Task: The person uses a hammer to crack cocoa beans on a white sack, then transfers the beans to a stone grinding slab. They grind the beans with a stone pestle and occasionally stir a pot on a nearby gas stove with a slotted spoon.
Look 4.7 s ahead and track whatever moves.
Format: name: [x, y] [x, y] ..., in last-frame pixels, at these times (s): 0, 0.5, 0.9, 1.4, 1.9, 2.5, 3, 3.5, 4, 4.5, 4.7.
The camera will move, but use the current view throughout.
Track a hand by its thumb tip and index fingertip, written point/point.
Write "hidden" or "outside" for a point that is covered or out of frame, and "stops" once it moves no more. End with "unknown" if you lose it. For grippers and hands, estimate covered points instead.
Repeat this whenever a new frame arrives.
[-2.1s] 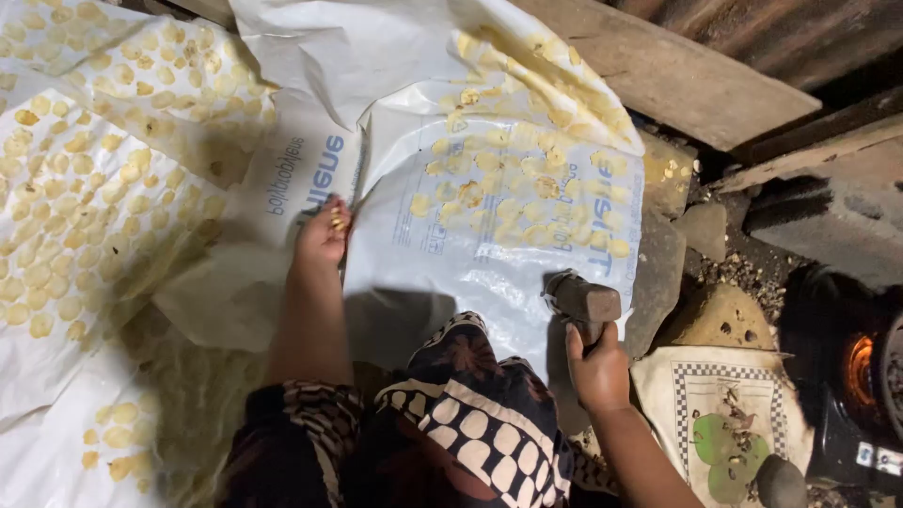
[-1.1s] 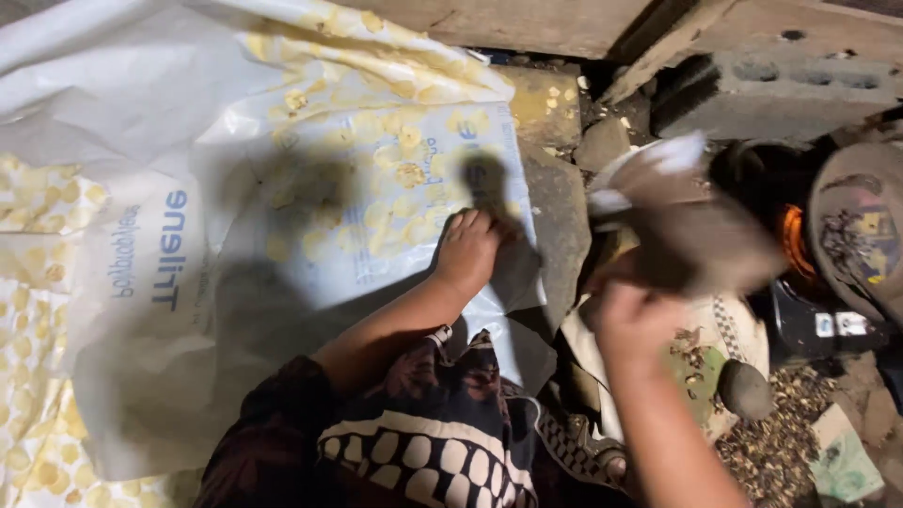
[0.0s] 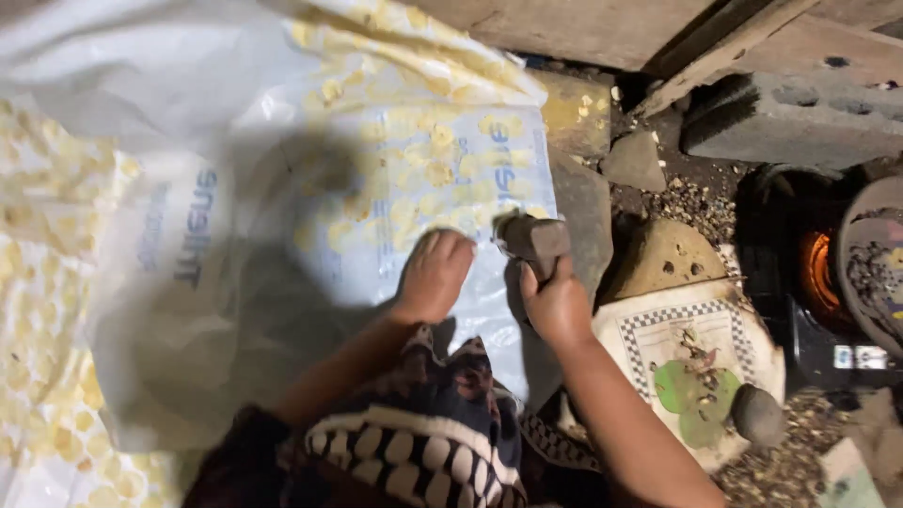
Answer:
hammer with brown handle: [540, 247] [549, 252] [687, 214] [536, 221] [573, 196] [508, 232] [577, 216] [467, 240] [458, 233] [482, 263] [482, 272]
left hand: [468, 252]/[471, 247] [454, 262]/[458, 257] [489, 239]/[481, 205] [461, 267]/[461, 250] [452, 256]/[457, 233] [419, 276]/[421, 269] [434, 262]/[423, 256] [386, 255]/[384, 251] [380, 255]/[380, 252] [217, 228]/[212, 211] [145, 253]/[83, 233]
right hand: [525, 270]/[560, 261] [525, 269]/[559, 273] [626, 248]/[600, 292] [518, 240]/[543, 252] [550, 241]/[563, 249] [486, 267]/[520, 272] [537, 263]/[526, 308] [449, 277]/[480, 273] [445, 266]/[477, 266] [486, 267]/[504, 264] [581, 207]/[599, 214]

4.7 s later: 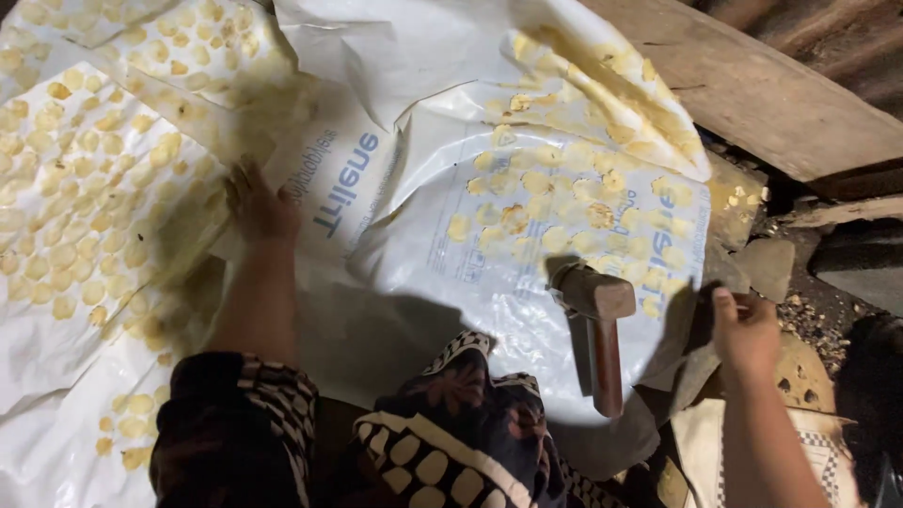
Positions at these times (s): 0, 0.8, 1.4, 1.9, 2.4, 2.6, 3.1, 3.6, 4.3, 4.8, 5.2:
hammer with brown handle: [600, 317] [600, 317] [600, 317] [585, 300] [616, 310] [638, 329] stops
white plastic sack with blue lettering: [463, 212] [459, 195] [454, 192] [481, 194] [485, 186] [513, 176] [544, 168] stops
left hand: [284, 192]/[243, 158] [236, 129]/[243, 136] [195, 110]/[189, 104] [537, 252]/[543, 197] [569, 198]/[567, 149] [549, 210]/[567, 147] [823, 477]/[835, 443] [753, 490]/[756, 487] outside outside outside
right hand: [721, 290]/[732, 302] [699, 204]/[705, 218] [768, 228]/[765, 222] [573, 337]/[600, 324] [600, 339]/[630, 325] [665, 379]/[669, 356] outside/[786, 490] outside outside outside outside

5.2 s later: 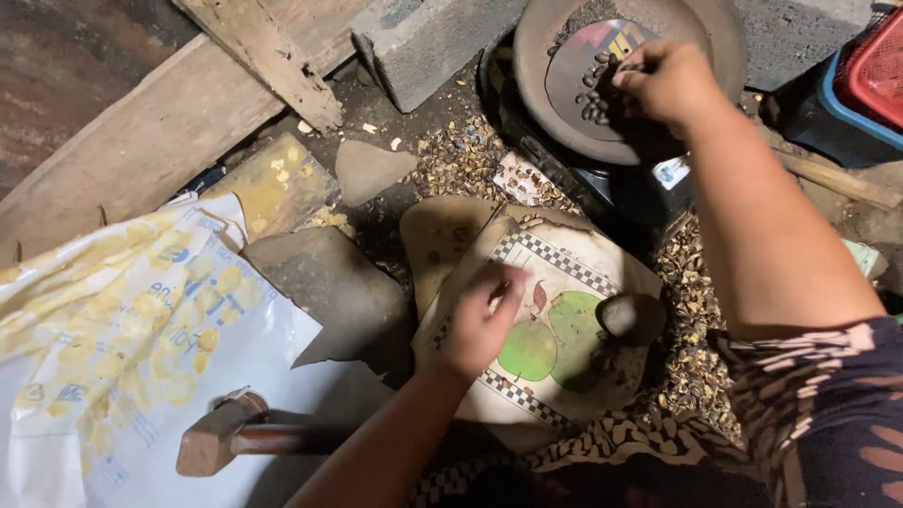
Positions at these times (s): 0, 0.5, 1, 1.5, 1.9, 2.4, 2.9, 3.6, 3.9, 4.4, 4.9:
round grey stone pestle: [631, 317] [617, 309] [619, 329] [565, 323] [571, 326] [570, 306] [533, 320] [549, 306] [533, 313] [532, 326] [522, 318]
left hand: [517, 280]/[525, 280] [537, 286]/[538, 288] [534, 314]/[537, 304] [532, 325]/[535, 312] [542, 322]/[534, 313] [517, 327]/[514, 315] [510, 325]/[508, 310] [505, 317]/[505, 307] [505, 317]/[506, 305] [507, 318]/[508, 304] [498, 325]/[497, 302]
right hand: [616, 77]/[626, 72] [636, 348]/[609, 296] [611, 360]/[608, 312] [555, 349]/[552, 307] [571, 357]/[569, 314] [566, 332]/[571, 295] [537, 350]/[526, 311] [550, 332]/[550, 294] [534, 344]/[531, 305] [539, 358]/[529, 318] [528, 346]/[518, 308]

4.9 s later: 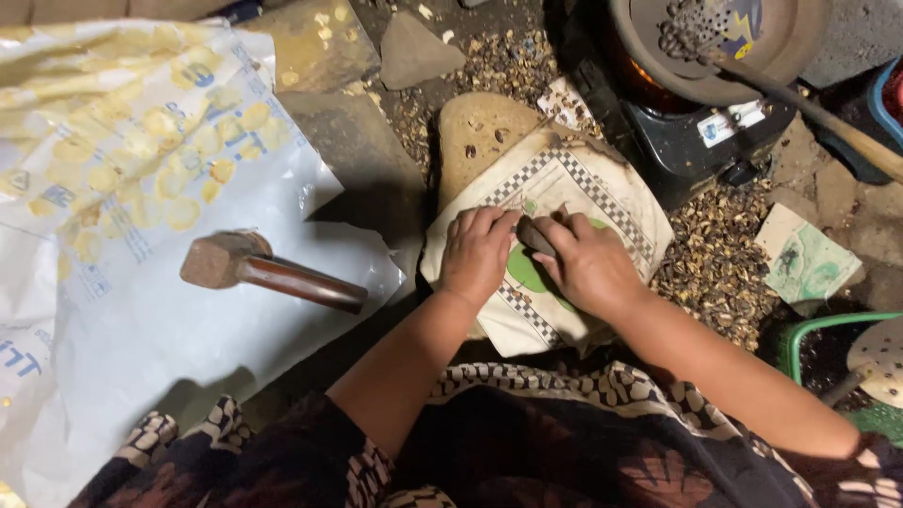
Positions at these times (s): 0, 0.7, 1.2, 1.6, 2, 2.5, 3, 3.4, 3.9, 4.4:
round grey stone pestle: [538, 234] [523, 226] [533, 222] [527, 205] [522, 214] [515, 204] [542, 197] [513, 198] [545, 199] [581, 230]
left hand: [511, 238]/[516, 215] [500, 226]/[505, 213] [508, 225]/[505, 216] [486, 228]/[488, 213] [502, 226]/[496, 214] [477, 232]/[485, 222] [498, 216]/[493, 173] [494, 237]/[484, 192] [495, 234]/[493, 201] [516, 231]/[520, 207]
right hand: [540, 258]/[539, 221] [523, 250]/[523, 215] [539, 255]/[538, 219] [525, 234]/[532, 195] [527, 245]/[526, 211] [516, 230]/[522, 196] [544, 221]/[553, 186] [516, 225]/[528, 191] [549, 222]/[557, 181] [587, 241]/[598, 214]

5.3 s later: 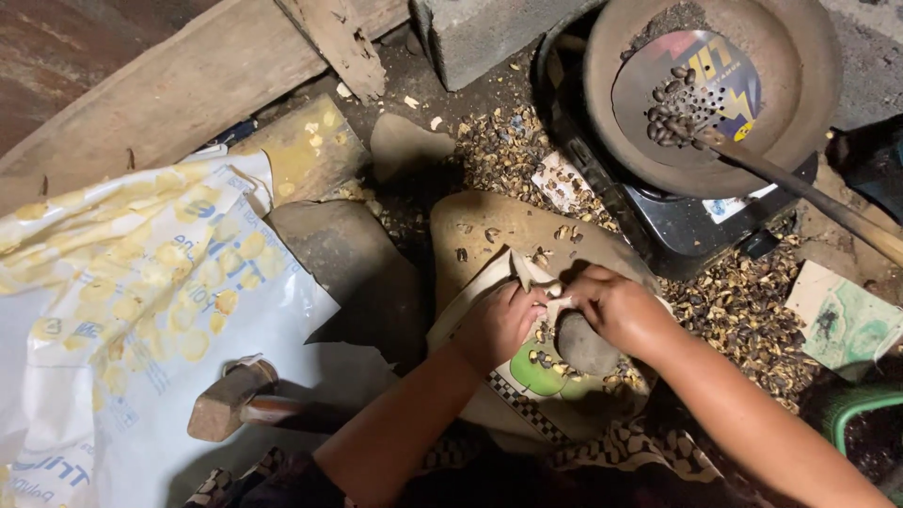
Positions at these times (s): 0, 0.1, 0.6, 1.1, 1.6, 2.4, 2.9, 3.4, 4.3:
round grey stone pestle: [587, 343] [587, 343] [582, 306] [598, 302] stops
left hand: [539, 313]/[539, 304] [540, 308]/[539, 302] [527, 287]/[518, 288] [517, 317]/[525, 313] [517, 356]/[505, 357] [496, 327]/[497, 319] [491, 321]/[479, 329] [521, 364]/[518, 349] [503, 344]/[505, 331]
right hand: [576, 308]/[570, 307] [594, 285]/[594, 277] [578, 337]/[573, 275] [566, 380]/[563, 377] [533, 342]/[531, 336] [597, 376]/[587, 359] [569, 393]/[562, 379] [546, 362]/[544, 351] [512, 333]/[504, 321]

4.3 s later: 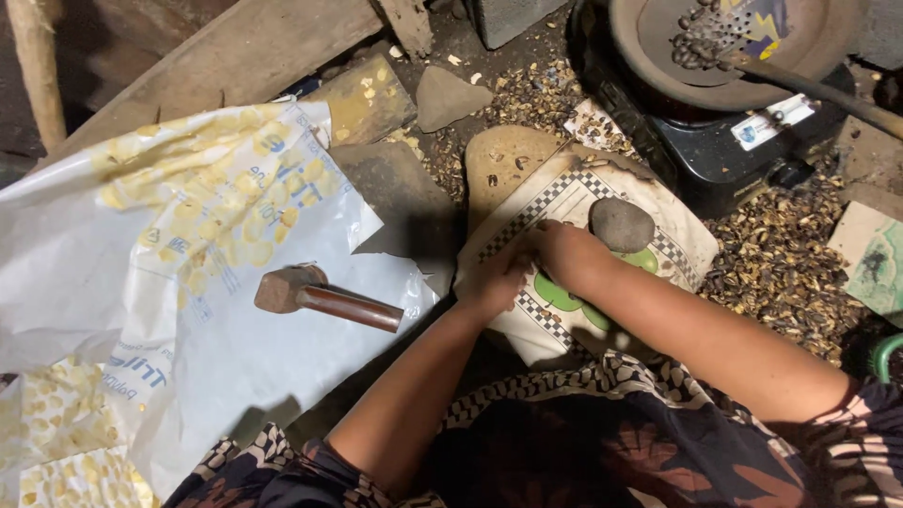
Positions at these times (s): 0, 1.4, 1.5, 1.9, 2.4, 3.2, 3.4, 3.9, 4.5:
hammer with brown handle: [315, 298] [315, 298] [315, 298] [301, 297] [353, 221] [327, 204] [322, 228] [313, 246] [246, 217]
handful of beans: hidden [515, 231] [450, 185] [156, 282] hidden hidden hidden hidden hidden
left hand: [529, 266]/[532, 257] [525, 203]/[527, 218] [459, 148]/[480, 156] [163, 262]/[171, 252] [330, 236]/[324, 229] [298, 261]/[291, 253] [275, 271]/[275, 269] [258, 294]/[252, 290] [281, 293]/[268, 294]
right hand: [538, 256]/[531, 247] [583, 242]/[590, 242] [598, 243]/[606, 237] [282, 337]/[311, 297] [318, 249]/[345, 232] [293, 231]/[312, 233] [307, 256]/[329, 240] [303, 277]/[320, 260] [225, 268]/[253, 251]

